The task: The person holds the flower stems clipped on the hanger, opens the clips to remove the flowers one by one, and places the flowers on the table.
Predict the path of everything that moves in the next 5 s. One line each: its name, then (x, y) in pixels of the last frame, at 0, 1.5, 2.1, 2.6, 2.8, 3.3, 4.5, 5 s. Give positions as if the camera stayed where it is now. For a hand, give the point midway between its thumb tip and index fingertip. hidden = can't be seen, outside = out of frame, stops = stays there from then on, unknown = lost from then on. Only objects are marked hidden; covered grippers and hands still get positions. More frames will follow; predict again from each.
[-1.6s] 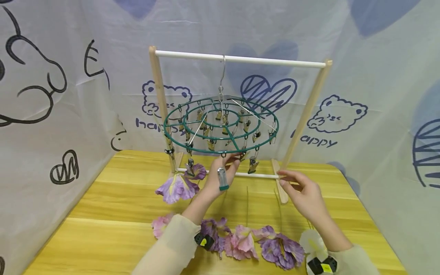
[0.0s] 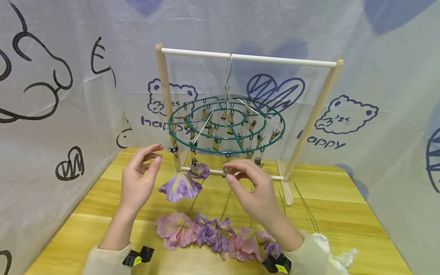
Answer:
light purple artificial flower: (183, 183) (182, 189) (189, 189) (194, 190) (196, 192) (198, 193) (193, 190) (183, 186)
left hand: (163, 151) (165, 139) (166, 148) (168, 154) (168, 154) (171, 155) (167, 152) (158, 148)
right hand: (224, 170) (178, 150) (178, 149) (180, 154) (181, 156) (184, 157) (184, 154) (183, 150)

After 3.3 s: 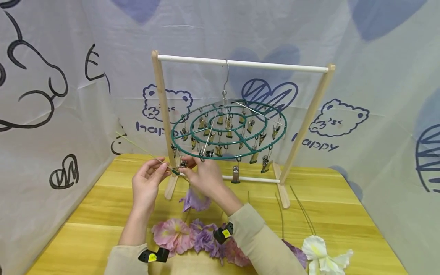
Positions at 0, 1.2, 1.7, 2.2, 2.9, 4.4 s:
light purple artificial flower: (195, 199) (191, 196) (181, 192) (166, 197) (133, 226) hidden
left hand: (167, 161) (163, 158) (154, 154) (145, 152) (144, 169) unknown

